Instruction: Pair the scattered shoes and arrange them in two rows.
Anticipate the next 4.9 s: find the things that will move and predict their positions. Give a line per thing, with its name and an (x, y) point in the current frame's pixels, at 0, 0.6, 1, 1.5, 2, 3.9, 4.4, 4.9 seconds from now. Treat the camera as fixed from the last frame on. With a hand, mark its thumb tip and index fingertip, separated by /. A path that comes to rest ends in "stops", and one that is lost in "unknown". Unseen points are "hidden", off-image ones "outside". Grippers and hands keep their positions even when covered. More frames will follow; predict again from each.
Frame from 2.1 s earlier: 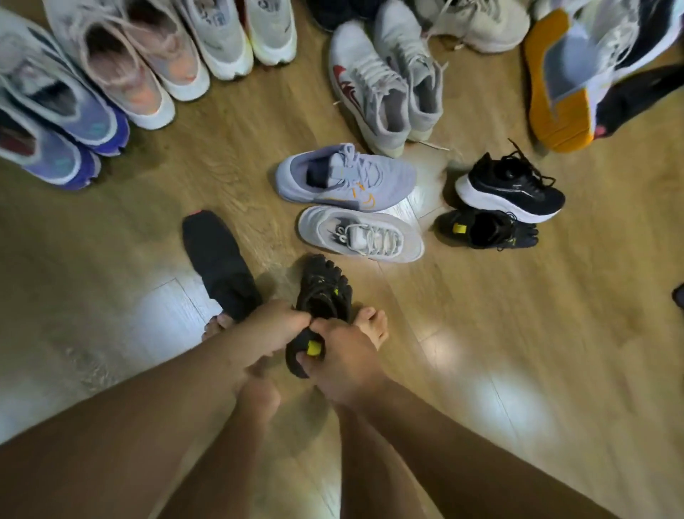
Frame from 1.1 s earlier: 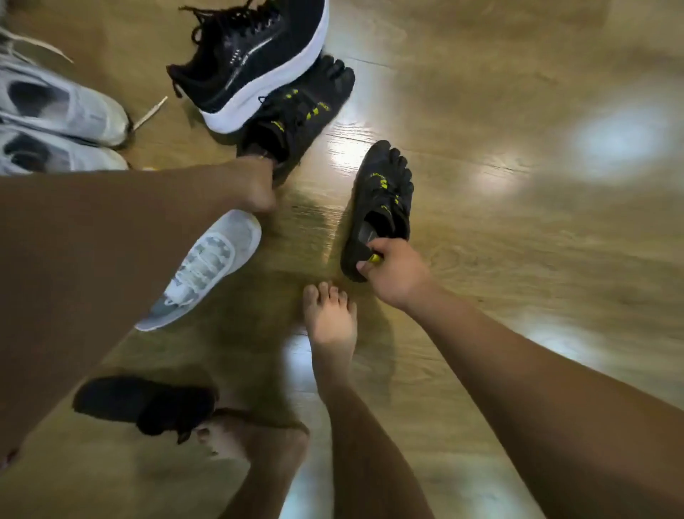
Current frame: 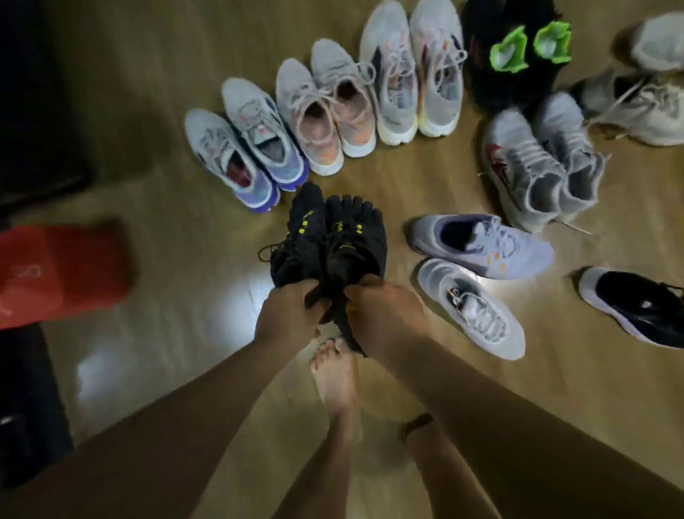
black toe shoe with yellow marks: (355, 246) (331, 268) (346, 250) (308, 251) stops
black toe shoe with yellow marks: (301, 235) (266, 283) (292, 279) (263, 262) (276, 266) stops
black slip-on shoe: (344, 321) (344, 321) (344, 321) (344, 321) (422, 284) (378, 311) (434, 319) (576, 355)
white lace-up sneaker: (471, 308) (471, 308) (471, 308) (471, 308) (467, 304) (366, 238) (360, 240) (360, 240)
lavender sneaker with orange logo: (481, 245) (481, 245) (481, 245) (481, 245) (481, 245) (481, 245) (512, 287) (508, 291)
left hand: (326, 299)/(326, 306) (297, 324)/(296, 323) (294, 333)/(300, 329) (297, 330)/(299, 303) (391, 308)/(397, 292) (341, 351)/(343, 349) (395, 369)/(397, 373) (473, 343)/(482, 338)
right hand: (355, 307)/(345, 300) (356, 323)/(353, 317) (346, 301)/(345, 298) (382, 336)/(371, 308) (452, 306)/(458, 287) (378, 284)/(372, 277) (471, 311)/(480, 303) (468, 358)/(462, 324)

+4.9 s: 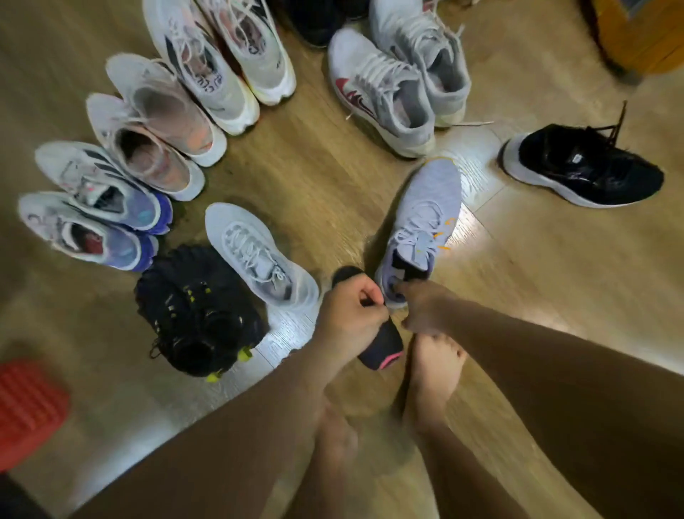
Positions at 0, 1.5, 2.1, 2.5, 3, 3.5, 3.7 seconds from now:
black slip-on shoe: (369, 326) outside outside outside outside (415, 100) (282, 224)
black slip-on shoe: hidden outside outside outside outside outside (277, 42)
lavender sneaker with orange logo: (421, 228) (582, 28) (560, 53) stops
left hand: (381, 313)/(381, 305) (606, 17)/outside outside unknown
right hand: (408, 320)/(394, 285) outside outside unknown

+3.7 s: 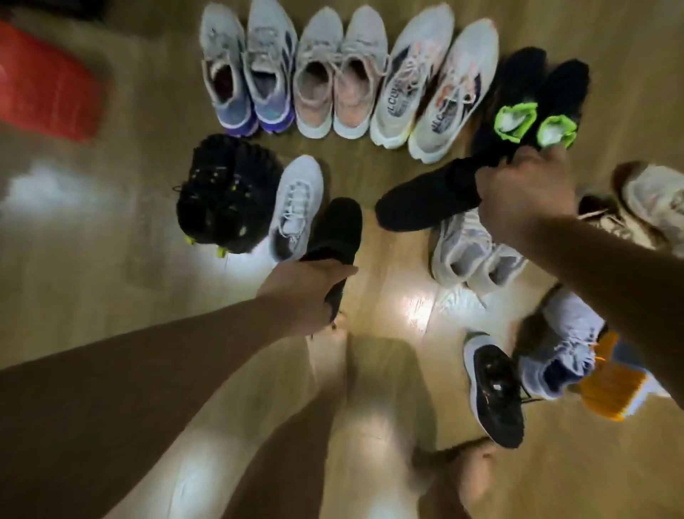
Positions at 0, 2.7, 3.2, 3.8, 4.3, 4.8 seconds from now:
black slip-on shoe: (333, 246) (379, 296) stops
black slip-on shoe: (438, 196) (414, 268) stops

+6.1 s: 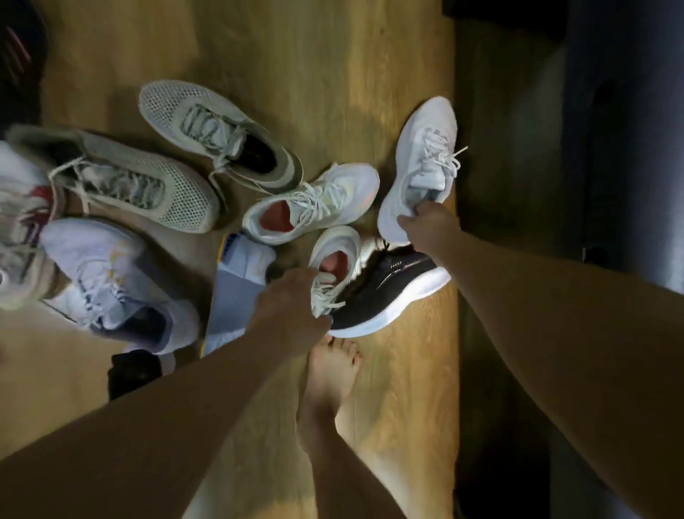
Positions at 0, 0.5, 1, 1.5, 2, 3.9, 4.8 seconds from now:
white lace-up sneaker: (421, 169) (202, 153) outside outside outside stops
black sneaker with white sole: (137, 369) (137, 369) (137, 369) (137, 369) (137, 369) (93, 426) outside
black sneaker with white sole: (387, 289) (387, 289) (387, 289) (387, 289) (387, 289) (304, 358) outside
left hand: (329, 314)/(314, 267) (60, 310)/(56, 269) outside outside outside (109, 421)/(101, 403) outside
right hand: (399, 215)/(412, 209) (179, 260)/(199, 240) outside outside (4, 452)/(46, 406) (254, 417)/(283, 391) outside

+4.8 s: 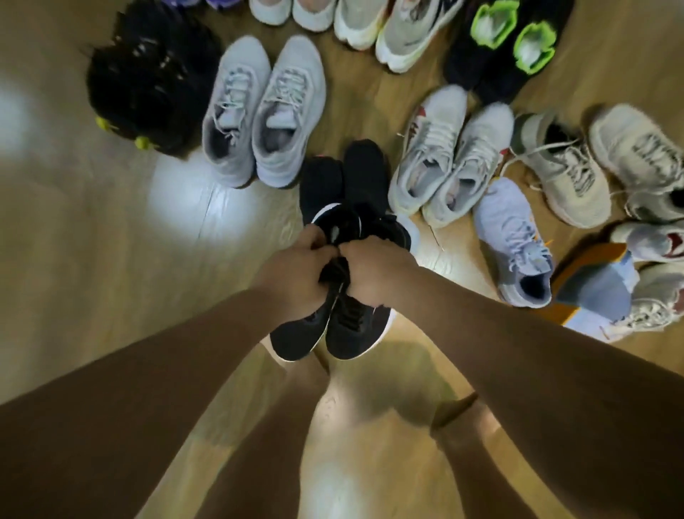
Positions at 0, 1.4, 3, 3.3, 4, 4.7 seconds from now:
black slip-on shoe: (321, 198) (296, 266) (259, 275) (255, 272) (410, 294) outside
black slip-on shoe: (367, 182) (347, 273) (305, 277) (300, 271) (458, 304) outside
black sneaker with white sole: (310, 294) (375, 148) (394, 155) stops
black sneaker with white sole: (366, 294) (332, 135) hidden (342, 121) (358, 137) (358, 137)
left hand: (328, 277)/(338, 256) (326, 313)/(328, 306) (289, 322)/(295, 312) (291, 323)/(298, 311) (427, 333)/(419, 319) outside
right hand: (345, 277)/(341, 263) (361, 203)/(360, 168) unknown

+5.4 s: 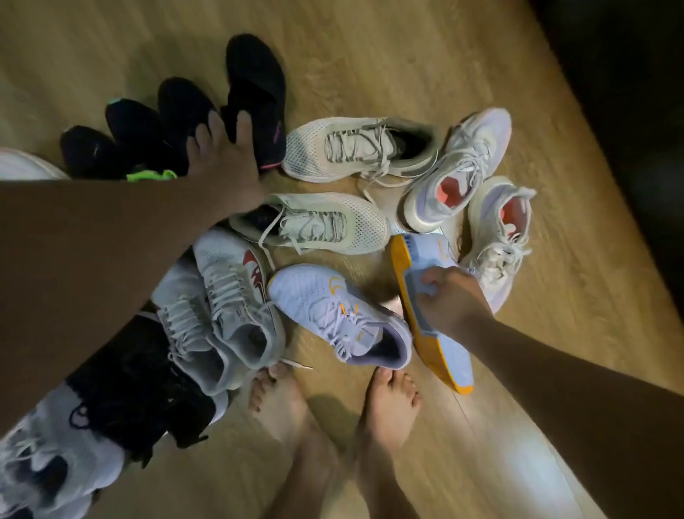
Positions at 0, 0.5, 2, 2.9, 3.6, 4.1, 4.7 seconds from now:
black slip-on shoe: (195, 123) (204, 164) stops
black slip-on shoe: (255, 98) (258, 154) stops
lavender sneaker with orange logo: (340, 316) (340, 316) (348, 342) (407, 330) stops
beige mesh sneaker: (312, 224) (339, 232) (367, 259) (283, 262) stops
beige mesh sneaker: (359, 150) (359, 150) (359, 150) (426, 156) (407, 164) (340, 231) (381, 234)
left hand: (260, 191)/(242, 122) (301, 263)/(305, 251) (307, 301)/(302, 288) (320, 327)/(305, 325) (316, 330)/(297, 331) (321, 332)/(303, 333) (328, 329)/(308, 323)
right hand: (422, 292)/(420, 282) (389, 204)/(401, 152) (413, 364)/(407, 323) (439, 231)/(453, 198) (403, 225)/(410, 228) (351, 300)/(356, 304) (389, 308)/(392, 306)

